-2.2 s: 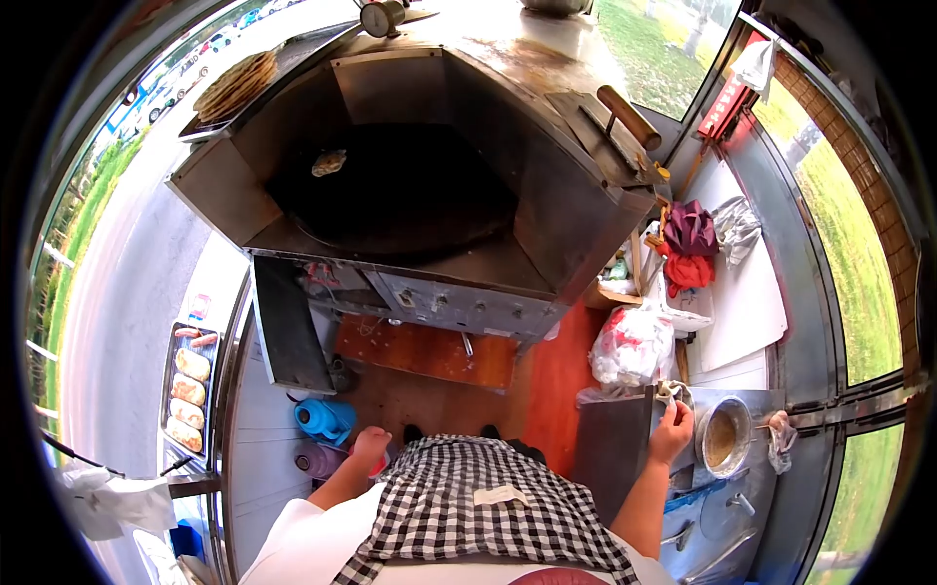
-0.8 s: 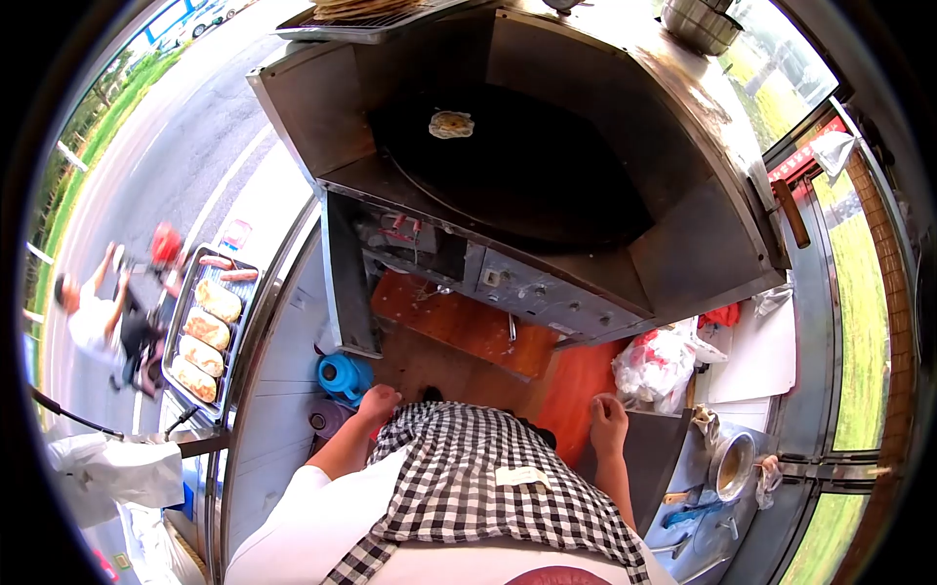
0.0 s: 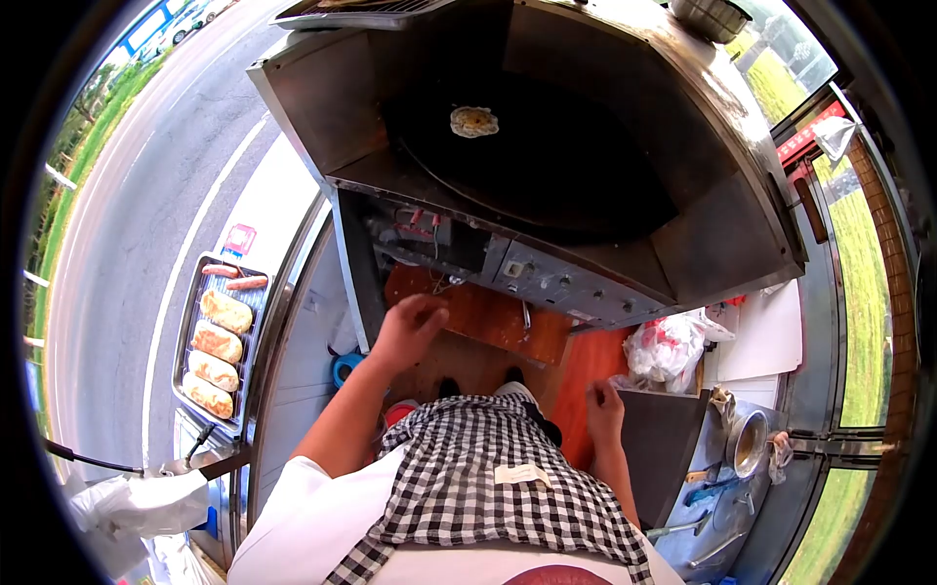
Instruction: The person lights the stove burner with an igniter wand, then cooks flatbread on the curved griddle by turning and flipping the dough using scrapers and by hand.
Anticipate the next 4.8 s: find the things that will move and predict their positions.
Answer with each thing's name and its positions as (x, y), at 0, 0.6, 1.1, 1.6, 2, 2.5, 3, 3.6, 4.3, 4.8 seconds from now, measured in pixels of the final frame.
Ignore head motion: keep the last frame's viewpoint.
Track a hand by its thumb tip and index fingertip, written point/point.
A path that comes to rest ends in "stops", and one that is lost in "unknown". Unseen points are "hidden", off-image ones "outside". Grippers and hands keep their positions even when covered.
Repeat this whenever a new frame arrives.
fried egg: (473, 121) (473, 121) (507, 119) (533, 115) (556, 107) (565, 107) (614, 98) stops
left hand: (442, 314)/(442, 306) (453, 124)/(450, 120) (474, 108)/(474, 109) (490, 135)/(493, 129) (492, 122)/(491, 117) (482, 126)/(478, 123) (485, 130)/(481, 127) (509, 112)/(503, 111) (708, 151)/(712, 138) (634, 114)/(635, 101)
right hand: (590, 388)/(592, 389) (599, 382)/(601, 389) (609, 393)/(607, 400) (612, 382)/(609, 389) (612, 382)/(609, 389) (612, 386)/(609, 392) (615, 386)/(612, 391) (616, 381)/(614, 386) (614, 376)/(613, 382) (612, 385)/(610, 390)

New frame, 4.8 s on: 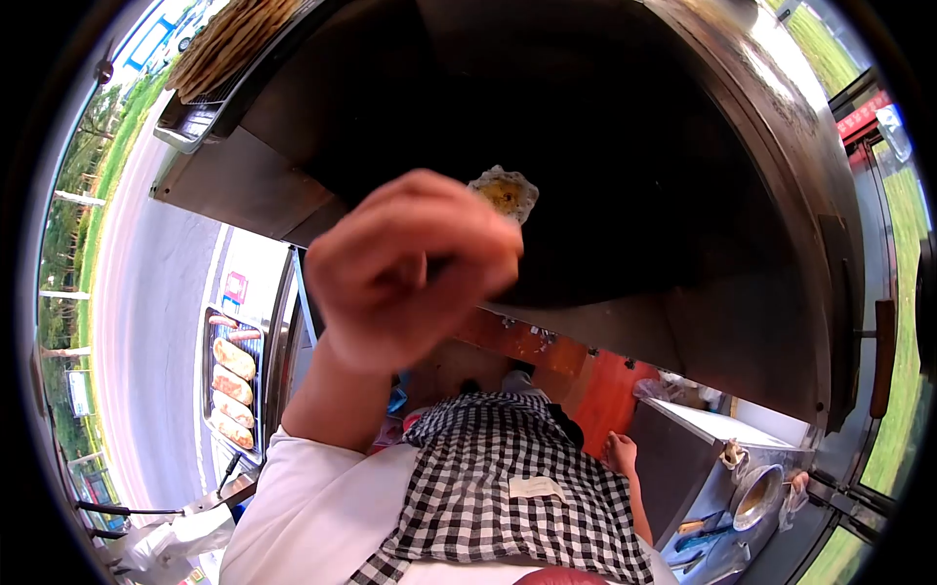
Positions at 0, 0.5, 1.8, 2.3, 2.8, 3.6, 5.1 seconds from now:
fried egg: (505, 195) (519, 205) (573, 151) (555, 243) stops
left hand: (503, 271)/(503, 237) (513, 172)/(521, 162) (534, 149)/(542, 142) (458, 234)/(460, 224) (500, 251)/(505, 236) (382, 326)/(373, 328) (416, 465)/(407, 458)
right hand: (610, 432)/(607, 437) (609, 435)/(606, 441) (614, 436)/(611, 441) (616, 431)/(615, 437) (613, 429)/(610, 434) (603, 431)/(601, 435) (608, 472)/(607, 480)

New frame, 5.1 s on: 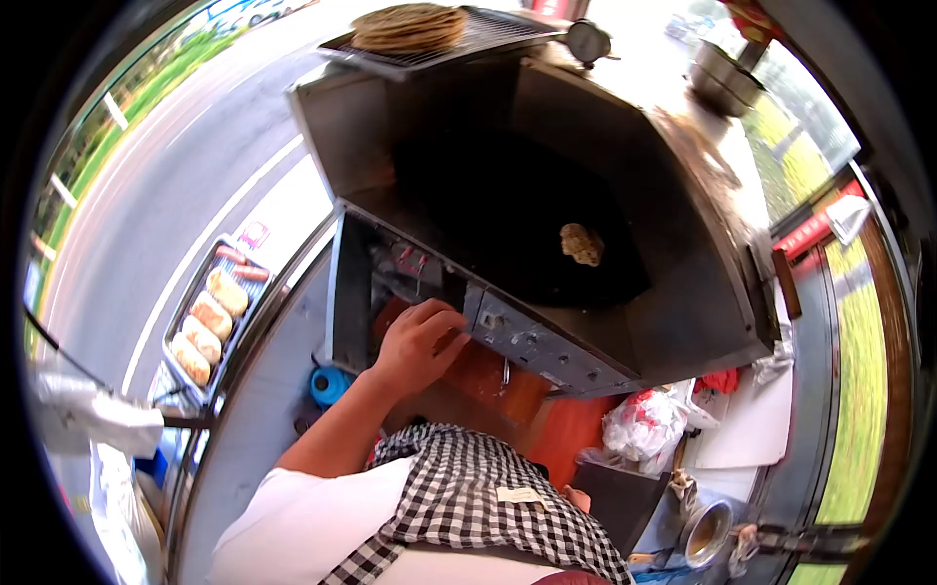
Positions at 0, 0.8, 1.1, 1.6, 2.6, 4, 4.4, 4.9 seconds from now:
left hand: (462, 338)/(461, 326) (422, 414)/(418, 406) (387, 451)/(380, 452) (393, 424)/(390, 429) (410, 414)/(405, 416) (418, 417)/(413, 420) (414, 428)/(409, 429) (419, 426)/(414, 427)
right hand: (565, 486)/(564, 494) (577, 467)/(577, 473) (573, 475)/(573, 481) (569, 479)/(566, 483) (565, 496)/(563, 501) (569, 488)/(568, 496) stops

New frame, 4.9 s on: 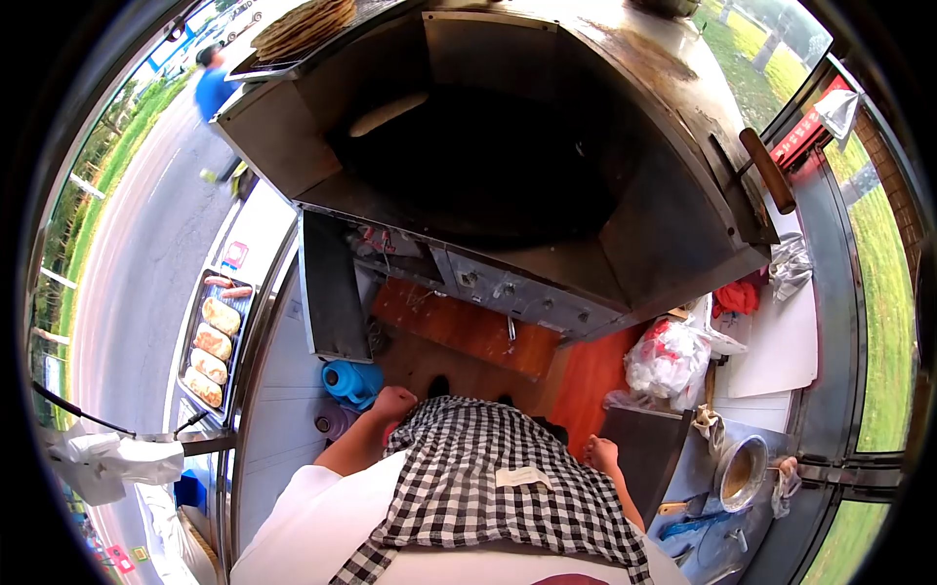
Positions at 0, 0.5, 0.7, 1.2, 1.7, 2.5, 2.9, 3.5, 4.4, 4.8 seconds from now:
oblong flatbread dough: (388, 113) (388, 113) (388, 113) (388, 113) (388, 113) (388, 113) (402, 117) (445, 147) (496, 167) (496, 167)
left hand: (415, 401)/(412, 402) (413, 359)/(412, 357) (414, 351)/(412, 347) (419, 345)/(419, 337) (427, 303)/(428, 292) (385, 182)/(377, 162) (407, 130)/(396, 116) (456, 162)/(464, 147) (429, 183)/(429, 166) (444, 226)/(445, 212)
right hand: (591, 435)/(590, 443) (569, 439)/(568, 447) (566, 442)/(566, 449) (563, 444)/(560, 451) (570, 450)/(567, 456) (569, 413)/(566, 419) (548, 432)/(540, 440) (539, 444)/(532, 451) (565, 447)/(562, 453) (572, 453)/(569, 460)

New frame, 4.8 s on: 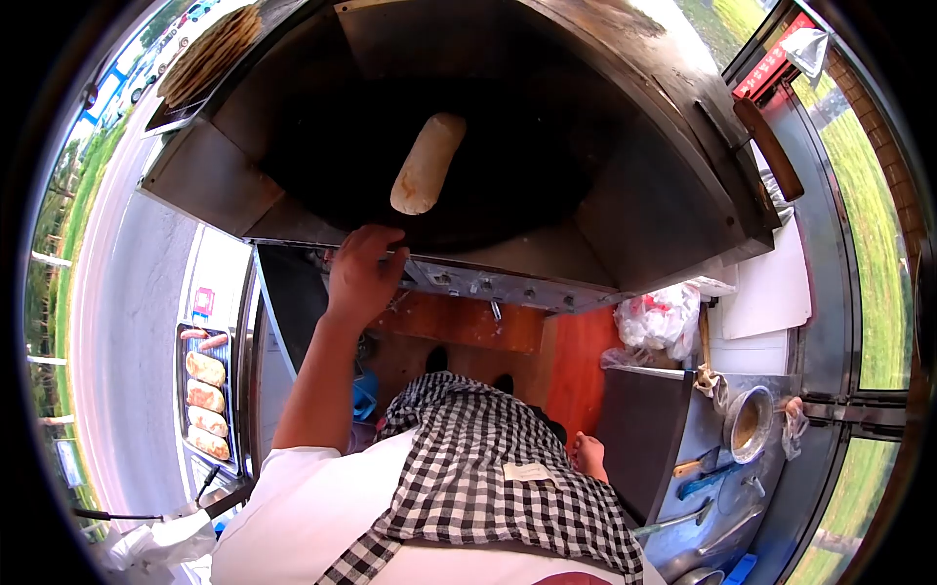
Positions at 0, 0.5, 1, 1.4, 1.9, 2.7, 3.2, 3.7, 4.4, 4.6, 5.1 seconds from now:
left hand: (400, 252)/(397, 236) (418, 319)/(418, 306) (437, 348)/(439, 333) (410, 371)/(410, 361) (411, 381)/(414, 368) (457, 411)/(459, 398) (460, 429)/(458, 420) (466, 382)/(462, 384) (489, 388)/(486, 389) (507, 396)/(500, 397) (555, 461)/(550, 458)
right hand: (579, 433)/(577, 440) (593, 435)/(590, 440) (568, 444)/(566, 451) (564, 441)/(562, 449) (543, 460)/(538, 466) (539, 511)/(531, 516) (573, 525)/(563, 528) (547, 539)/(540, 541) (502, 553)/(493, 554) (530, 560)/(522, 560) (569, 574)/(563, 574)

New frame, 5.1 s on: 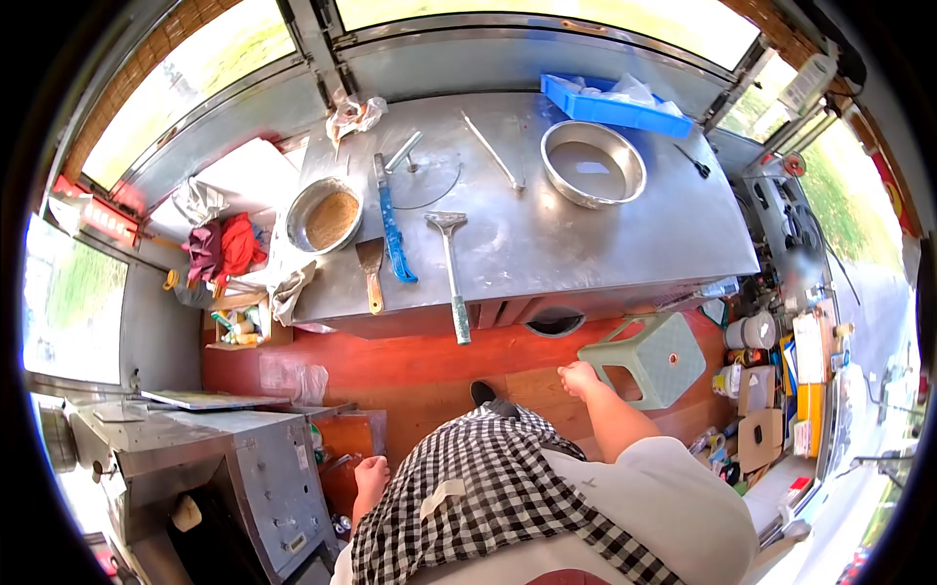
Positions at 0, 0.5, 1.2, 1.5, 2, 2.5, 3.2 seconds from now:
left hand: (384, 457)/(386, 458) (391, 467)/(393, 469) (389, 452)/(394, 455) (390, 445)/(391, 447) (393, 470)/(397, 472) (360, 468)/(364, 470) (361, 486)/(364, 488)
right hand: (559, 369)/(560, 376) (548, 356)/(551, 363) (558, 364)/(560, 370) (561, 369)/(563, 373) (543, 350)/(546, 355) (465, 314)/(466, 328) (464, 294)/(460, 309)

